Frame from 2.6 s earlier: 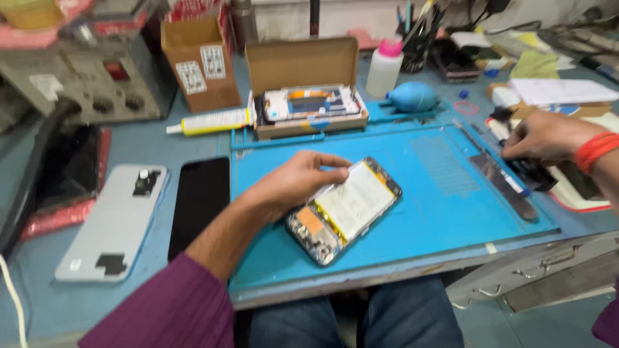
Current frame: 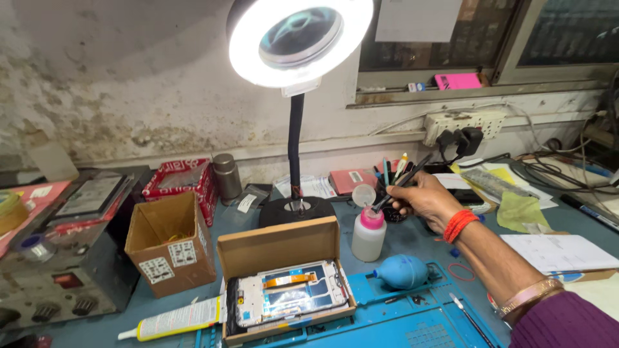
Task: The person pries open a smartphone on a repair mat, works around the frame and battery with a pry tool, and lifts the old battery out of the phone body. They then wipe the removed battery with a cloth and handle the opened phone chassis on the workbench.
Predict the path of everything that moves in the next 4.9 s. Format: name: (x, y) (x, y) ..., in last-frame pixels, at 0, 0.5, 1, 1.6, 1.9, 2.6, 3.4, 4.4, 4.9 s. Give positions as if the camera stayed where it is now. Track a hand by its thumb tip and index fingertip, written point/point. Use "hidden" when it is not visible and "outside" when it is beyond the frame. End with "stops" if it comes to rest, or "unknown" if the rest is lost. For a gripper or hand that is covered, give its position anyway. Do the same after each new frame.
black plastic pry tool: (402, 182) (405, 183) (405, 189) (403, 186) (407, 184) (405, 188) (407, 189) (405, 324) (415, 316)
right hand: (390, 189)/(393, 191) (392, 191)/(394, 192) (391, 192)/(393, 197) (388, 179)/(388, 186) (388, 180)/(388, 188) (388, 186)/(388, 191) (386, 185)/(385, 190) (400, 332)/(401, 334) (410, 323)/(411, 323)

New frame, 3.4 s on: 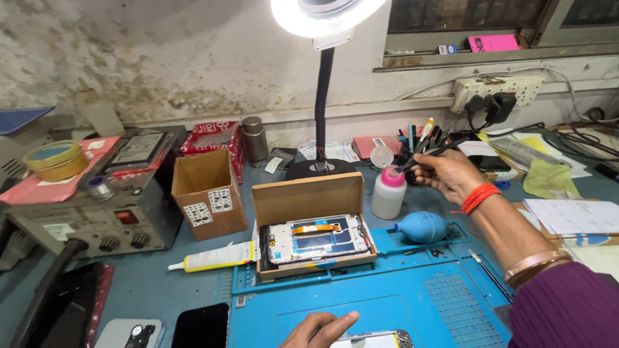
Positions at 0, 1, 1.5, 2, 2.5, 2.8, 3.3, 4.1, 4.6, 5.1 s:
opened smartphone chassis with white battery: (372, 340) outside outside outside stops
black plastic pry tool: (430, 154) (420, 277) (430, 271) (427, 267) (428, 257) (430, 257) (434, 277) (428, 290) (427, 295) (440, 302)
left hand: (347, 340)/(354, 312) (362, 342)/(355, 317) (365, 322)/(365, 317) (358, 323)/(363, 320) (346, 327)/(347, 308) (345, 326)/(353, 305) (347, 319)/(352, 300) (340, 325)/(349, 308) (335, 335)/(339, 312) (334, 329)/(340, 307)
right hand: (409, 150)/(408, 155) (415, 283)/(415, 286) (425, 277)/(426, 278) (421, 277)/(420, 274) (417, 290)/(420, 279) (416, 298)/(416, 283) (414, 319)/(411, 299) (412, 327)/(406, 310) (410, 332)/(403, 313) (422, 334)/(408, 312)

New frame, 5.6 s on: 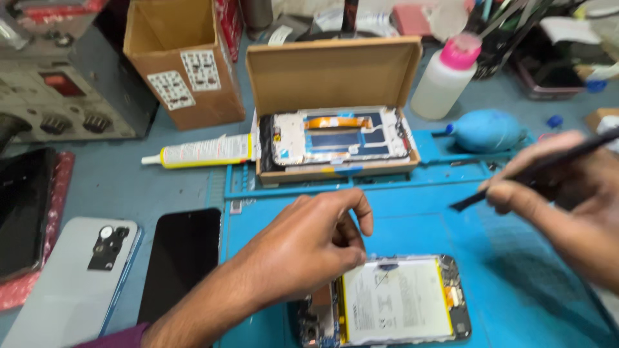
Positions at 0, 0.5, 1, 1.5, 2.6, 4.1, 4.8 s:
opened smartphone chassis with white battery: (385, 301) (394, 275) (396, 271) (394, 293) (399, 297) stops
black plastic pry tool: (537, 169) (546, 10) (527, 26) (482, 104) (424, 233) (433, 236) (514, 202)
left hand: (357, 254)/(360, 232) (355, 263)/(355, 241) (356, 262)/(353, 242) (366, 257)/(364, 233) (370, 249)/(375, 219) (370, 250)/(372, 228) (369, 254)/(373, 231)
right hand: (496, 189)/(504, 176) (505, 20)/(515, 14) (489, 30)/(484, 38) (469, 105)/(485, 126) (400, 265)/(393, 244) (403, 271)/(397, 250) (495, 217)/(495, 189)

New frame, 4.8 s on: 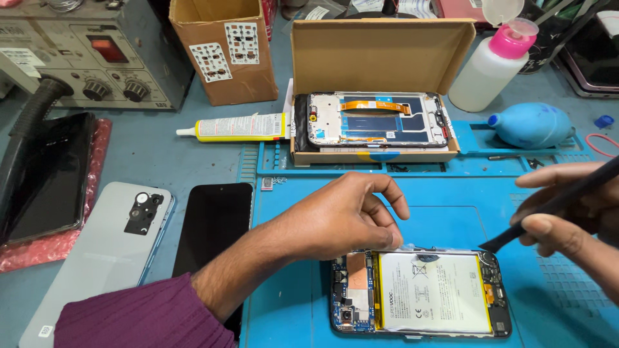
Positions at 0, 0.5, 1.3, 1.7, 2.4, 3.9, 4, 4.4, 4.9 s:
opened smartphone chassis with white battery: (420, 293) (418, 295) (419, 301) (417, 301) (419, 292) hidden (445, 260) (445, 260) (410, 293)
black plastic pry tool: (553, 204) (566, 204) (542, 260) (538, 252) (538, 252) (567, 23) (564, 24) (569, 23) (606, 23)
left hand: (395, 244)/(400, 221) (394, 247)/(398, 223) (414, 253)/(410, 222) (398, 270)/(413, 231) (412, 297)/(425, 228) unknown
right hand: (527, 219)/(529, 190) (525, 231)/(535, 201) (542, 279)/(540, 233) (531, 262)/(547, 251) (531, 272)/(551, 250) (527, 27)/(532, 31) (524, 28)/(531, 31) (526, 24)/(531, 27) (566, 14)/(559, 29)

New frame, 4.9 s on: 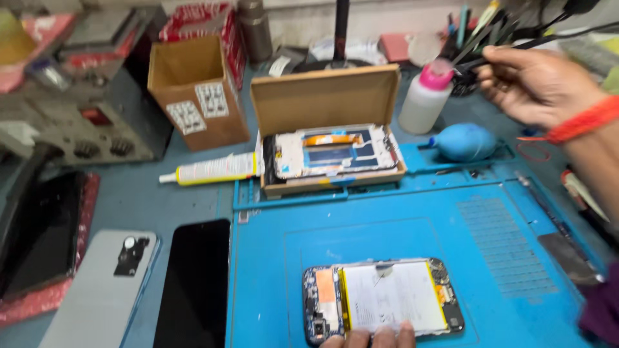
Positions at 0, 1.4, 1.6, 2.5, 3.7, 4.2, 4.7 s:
opened smartphone chassis with white battery: (383, 300) (384, 295) (387, 294) (393, 298) (388, 293) (382, 288) (390, 279)
black plastic pry tool: (513, 50) (456, 262) (438, 273) (511, 312) (500, 272) (466, 249) (495, 285)
left hand: outside/(407, 333) outside (428, 346)/outside outside outside/(411, 336) outside/(400, 329) (362, 324)/(377, 231)
right hand: (482, 46)/(480, 57) (438, 319)/(439, 298) (411, 329)/(416, 304) (500, 334)/(499, 308) (469, 312)/(468, 292) (456, 266)/(447, 244) (476, 253)/(479, 224)

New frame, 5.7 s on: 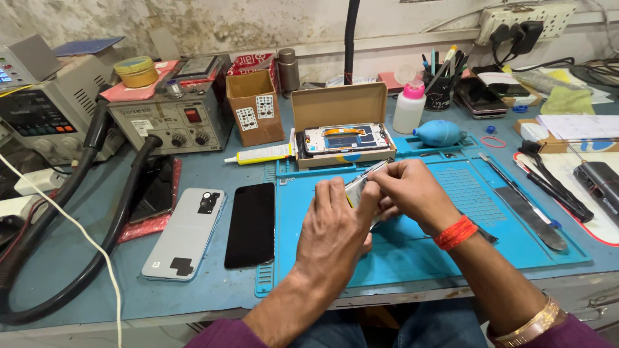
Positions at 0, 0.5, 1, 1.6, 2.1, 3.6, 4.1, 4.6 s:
opened smartphone chassis with white battery: (364, 188) (357, 208) (359, 191) (366, 179) (360, 186) (355, 194) (364, 199) (374, 205)
left hand: (358, 231)/(367, 183) (364, 177)/(342, 162) (350, 159)/(357, 158) (355, 150)/(359, 149) (349, 154)/(352, 151) (352, 163)/(351, 153) (361, 164)/(353, 148) (374, 173)/(363, 139)
right hand: (369, 172)/(367, 189) (368, 178)/(365, 193) (369, 170)/(361, 181) (381, 168)/(375, 168) (372, 178)/(369, 174) (368, 181)/(365, 177) (366, 181)/(365, 199) (384, 188)/(381, 208)

